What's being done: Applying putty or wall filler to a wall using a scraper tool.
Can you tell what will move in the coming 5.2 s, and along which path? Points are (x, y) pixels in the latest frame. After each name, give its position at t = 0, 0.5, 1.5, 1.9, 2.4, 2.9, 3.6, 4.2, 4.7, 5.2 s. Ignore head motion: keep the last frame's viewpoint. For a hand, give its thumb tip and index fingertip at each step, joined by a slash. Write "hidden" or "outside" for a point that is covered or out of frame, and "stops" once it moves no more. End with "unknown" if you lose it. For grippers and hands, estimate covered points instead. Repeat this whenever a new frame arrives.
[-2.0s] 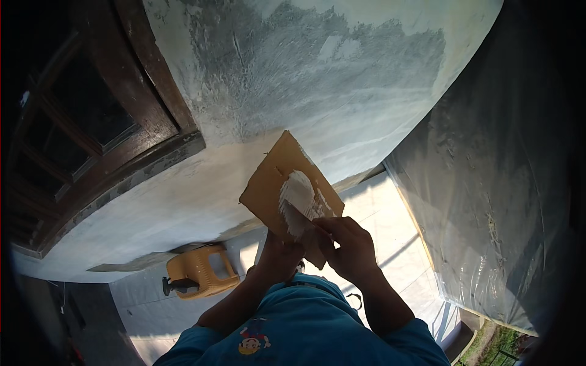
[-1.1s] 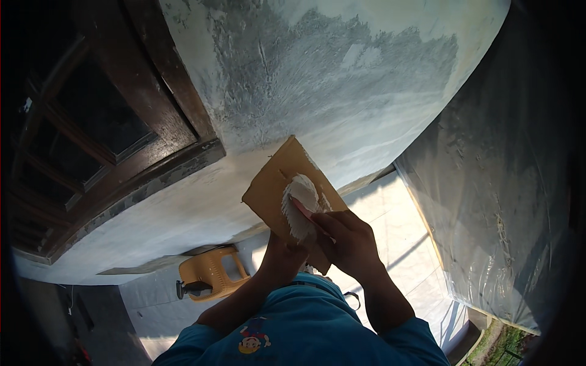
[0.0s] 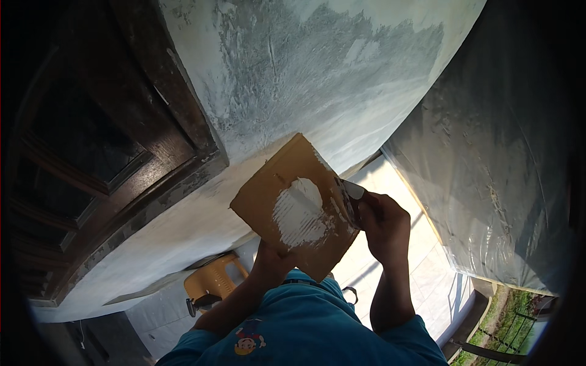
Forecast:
brown cardboard palette with white putty: (297, 203) (296, 204) (293, 201) (293, 206) (296, 216) (302, 214) (271, 228) (265, 234) (265, 233) (259, 233)
red plastic scraper: (353, 203) (341, 232) (306, 218) (309, 228) (354, 212) (354, 178) hidden hidden outside outside
left hand: (299, 256)/(295, 228) (295, 255)/(290, 221) (302, 254)/(292, 225) (304, 255)/(294, 222) (295, 251)/(291, 226) (292, 249)/(287, 225) (255, 275)/(248, 248) (245, 273)/(241, 249) (239, 268)/(236, 245) (234, 271)/(234, 248)
right hand: (362, 207)/(361, 199) (352, 237)/(349, 226) (318, 234)/(314, 221) (323, 240)/(316, 230) (370, 207)/(359, 193) (371, 179)/(354, 161) unknown

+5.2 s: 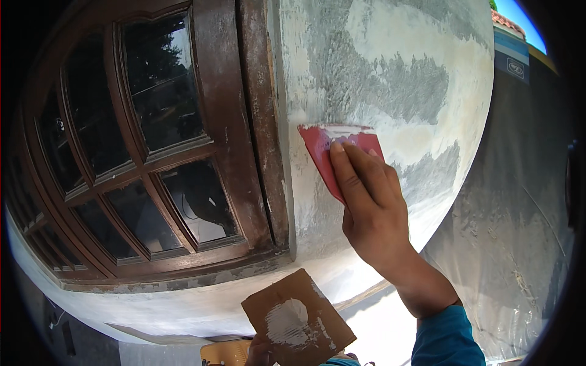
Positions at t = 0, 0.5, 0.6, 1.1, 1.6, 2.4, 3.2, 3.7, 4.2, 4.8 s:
red plastic scraper: (339, 154) (330, 192) (338, 131) (326, 124) (334, 146) (327, 196) (304, 230) (311, 221) (342, 171) (326, 164)
right hand: (349, 195)/(337, 148) (340, 220)/(323, 185) (351, 168)/(336, 120) (338, 166)/(328, 117) (345, 182)/(325, 148) (335, 222)/(322, 193) (307, 256)/(291, 236) (316, 247)/(300, 223) (344, 205)/(334, 170) (326, 195)/(315, 162)

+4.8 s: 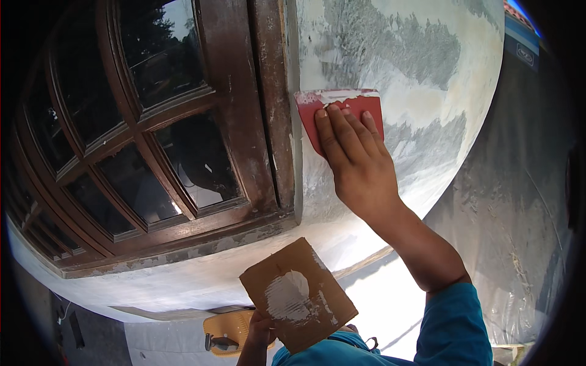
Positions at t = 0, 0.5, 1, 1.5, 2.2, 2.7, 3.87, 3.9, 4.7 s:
brown cardboard palette with white putty: (298, 295) (302, 294) (296, 296) (301, 295) (294, 293) (295, 293) (308, 293) (311, 293) (311, 299)
red plastic scraper: (337, 117) (335, 94) (337, 100) (337, 164) (332, 138) (338, 187) (343, 118) (343, 99) (326, 206)
left hand: (271, 327)/(274, 302) (275, 326)/(279, 302) (273, 327)/(275, 304) (275, 326)/(278, 303) (266, 321)/(268, 301) (266, 321)/(269, 300) (290, 326)/(288, 302) (293, 326)/(290, 302) (297, 332)/(292, 312)
right hand: (335, 150)/(326, 113) (344, 120)/(319, 83) (361, 124)/(347, 98) (350, 186)/(331, 166) (349, 150)/(328, 122) (342, 211)/(330, 183) (349, 158)/(346, 136) (349, 131)/(349, 108) (329, 231)/(317, 216)

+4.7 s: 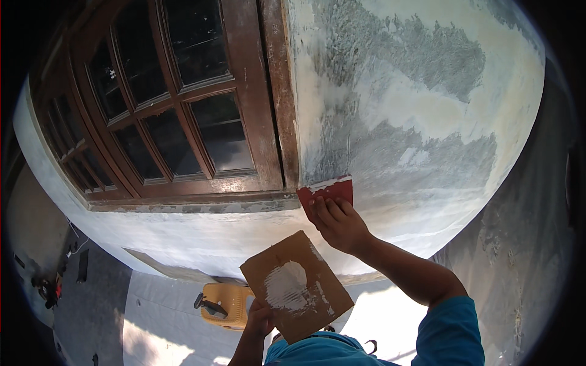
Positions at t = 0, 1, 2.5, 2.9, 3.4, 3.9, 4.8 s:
brown cardboard palette with white putty: (297, 285) (279, 283) (172, 327) (171, 327) (191, 337) (213, 342) (206, 342)
red plastic scraper: (326, 197) (322, 282) (180, 346) (174, 348) (193, 355) (213, 363) (202, 362)
spray bottle with black trigger head: (211, 307) (211, 307) (211, 307) (215, 308) (226, 343) outside outside
left hand: (272, 312)/(275, 292) (256, 307)/(262, 290) (168, 344)/(171, 333) (161, 346)/(165, 332) (183, 353)/(187, 341) (202, 358)/(209, 348) (195, 358)/(203, 347)
right hand: (324, 221)/(315, 203) (330, 294)/(333, 277) (203, 316)/(204, 306) (210, 313)/(221, 295) (225, 347)/(233, 333) outside/(205, 365) outside/(205, 363)

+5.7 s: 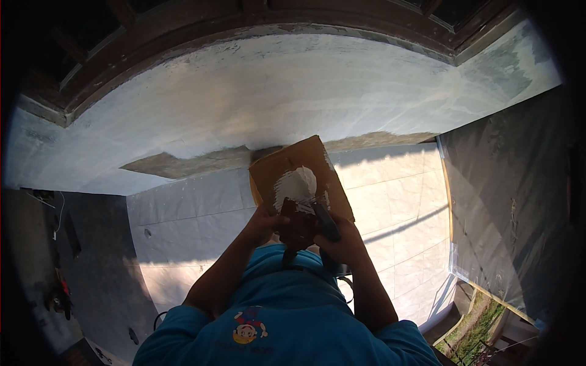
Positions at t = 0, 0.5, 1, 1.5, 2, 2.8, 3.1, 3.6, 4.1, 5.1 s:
brown cardboard palette with white putty: (301, 187) (300, 187) (301, 184) (301, 182) (294, 183) (251, 185) (268, 176) (293, 177) (353, 184) (406, 187)
red plastic scraper: (298, 223) (299, 223) (300, 221) (299, 220) (300, 219) (261, 219) (279, 213) (296, 215) (353, 223) (444, 184)
spray bottle with black trigger head: (330, 236) (334, 232) (333, 229) (333, 228) (348, 226) (294, 174) (292, 175) (290, 177) stops
left hand: (286, 221)/(290, 203) (287, 221)/(290, 203) (287, 220)/(290, 201) (287, 217)/(290, 199) (283, 216)/(285, 196) (243, 220)/(237, 199) (259, 212)/(255, 191) (278, 211)/(280, 189) (324, 198)/(334, 190) (393, 208)/(395, 191)
right hand: (317, 239)/(318, 218) (321, 235)/(321, 220) (322, 235)/(321, 218) (320, 236)/(319, 214) (339, 230)/(341, 205) (280, 186)/(289, 165) (292, 172)/(302, 156) (307, 240)/(311, 209) (349, 256)/(358, 218) (449, 192)/(445, 188)

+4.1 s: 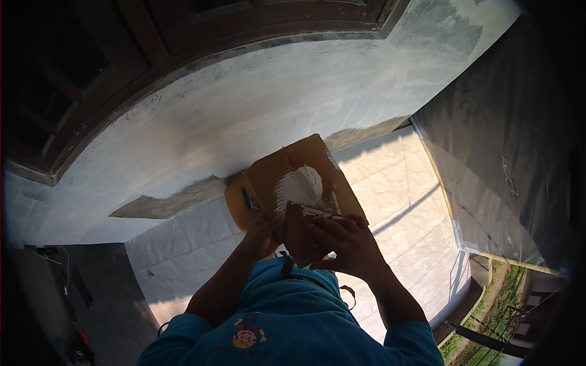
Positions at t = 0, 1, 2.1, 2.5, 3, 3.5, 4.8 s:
brown cardboard palette with white putty: (305, 192) (366, 182) (379, 155) (399, 139) (410, 133) (405, 130) (389, 122)
red plastic scraper: (309, 232) (405, 169) (403, 147) (418, 129) (431, 124) (427, 119) (407, 110)
left hand: (277, 213)/(289, 203) (355, 207)/(356, 188) (374, 179)/(376, 161) (396, 165)/(395, 144) (410, 162)/(409, 140) (401, 156)/(400, 136) (383, 145)/(385, 127)
right hand: (313, 265)/(311, 226) (412, 176)/(409, 173) (412, 156)/(412, 153) (428, 140)/(429, 139) (443, 140)/(442, 130) (436, 132)/(436, 125) (415, 130)/(414, 115)

